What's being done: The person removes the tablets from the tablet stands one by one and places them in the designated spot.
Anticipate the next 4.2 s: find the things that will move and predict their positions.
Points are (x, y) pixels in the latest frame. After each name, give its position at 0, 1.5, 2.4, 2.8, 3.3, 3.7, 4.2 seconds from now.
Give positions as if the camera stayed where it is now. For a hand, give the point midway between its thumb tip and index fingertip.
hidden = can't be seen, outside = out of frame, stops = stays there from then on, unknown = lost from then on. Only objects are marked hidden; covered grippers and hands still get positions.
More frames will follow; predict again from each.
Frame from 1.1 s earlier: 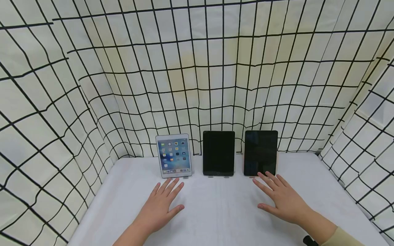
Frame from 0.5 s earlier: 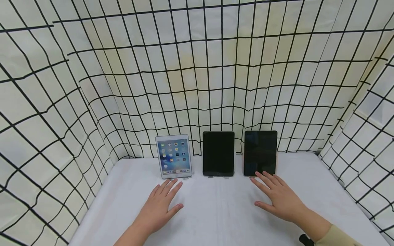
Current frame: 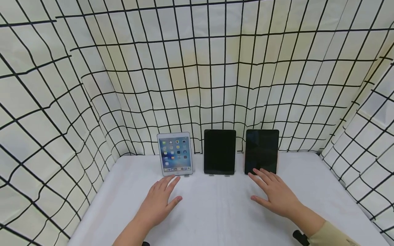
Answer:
left hand: (173, 186) (164, 176) (158, 171) (154, 168) (153, 163) (152, 159) (152, 156)
right hand: (242, 185) (227, 176) (216, 171) (210, 167) (205, 163) (199, 161) (195, 158)

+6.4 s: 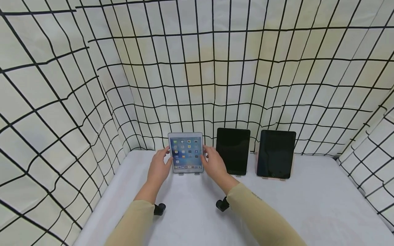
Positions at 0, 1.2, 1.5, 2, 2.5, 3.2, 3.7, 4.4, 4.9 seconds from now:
white tablet with lit screen: (186, 153) (186, 154) (186, 154) (187, 157) (191, 161) (192, 170) (193, 178) (188, 191) (184, 200)
left hand: (163, 151) (161, 148) (161, 149) (162, 151) (165, 154) (167, 161) (168, 168) (164, 180) (161, 189)
right hand: (194, 150) (195, 148) (195, 147) (198, 149) (201, 152) (203, 160) (202, 166) (198, 180) (194, 189)

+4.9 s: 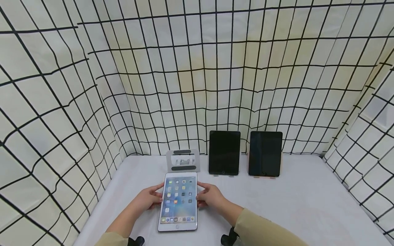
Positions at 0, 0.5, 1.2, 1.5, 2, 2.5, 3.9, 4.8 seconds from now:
left hand: (157, 190) (156, 196) (156, 194) (156, 195) (155, 196) (156, 196) (156, 191) (173, 181)
right hand: (189, 189) (189, 195) (188, 193) (187, 194) (187, 196) (188, 197) (195, 192) (213, 185)

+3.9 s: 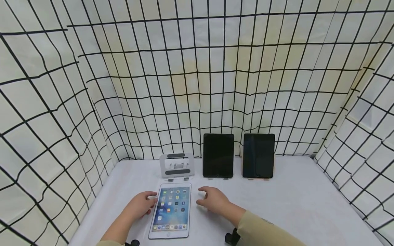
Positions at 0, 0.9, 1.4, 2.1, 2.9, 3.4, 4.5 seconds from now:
left hand: (150, 196) (167, 185) (177, 182) (181, 177) (189, 167) (192, 162) (198, 154)
right hand: (190, 196) (208, 188) (227, 183) (230, 179) (231, 170) (228, 164) (224, 153)

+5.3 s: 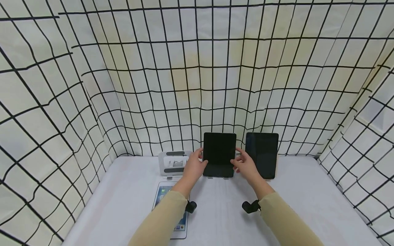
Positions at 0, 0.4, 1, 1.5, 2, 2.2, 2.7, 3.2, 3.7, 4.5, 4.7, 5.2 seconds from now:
black tablet: (219, 155) (219, 156) (219, 155) (219, 156) (219, 155) (219, 155) (219, 155) (217, 159) (218, 162) (221, 168) (221, 170) (220, 172)
left hand: (198, 154) (197, 154) (195, 151) (196, 151) (196, 151) (196, 151) (195, 151) (193, 154) (193, 158) (196, 163) (196, 165) (195, 167)
right hand: (225, 153) (227, 154) (228, 154) (228, 153) (228, 153) (228, 153) (228, 152) (226, 155) (226, 157) (230, 164) (230, 166) (230, 168)

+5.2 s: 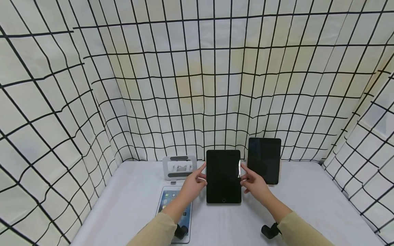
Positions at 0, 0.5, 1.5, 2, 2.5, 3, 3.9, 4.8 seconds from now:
black tablet: (223, 176) (224, 182) (226, 198) (226, 208) (226, 213) stops
left hand: (199, 171) (199, 177) (200, 191) (200, 202) (200, 206) stops
right hand: (233, 172) (234, 177) (234, 191) (235, 200) (235, 205) (234, 206) (233, 204) (233, 207)

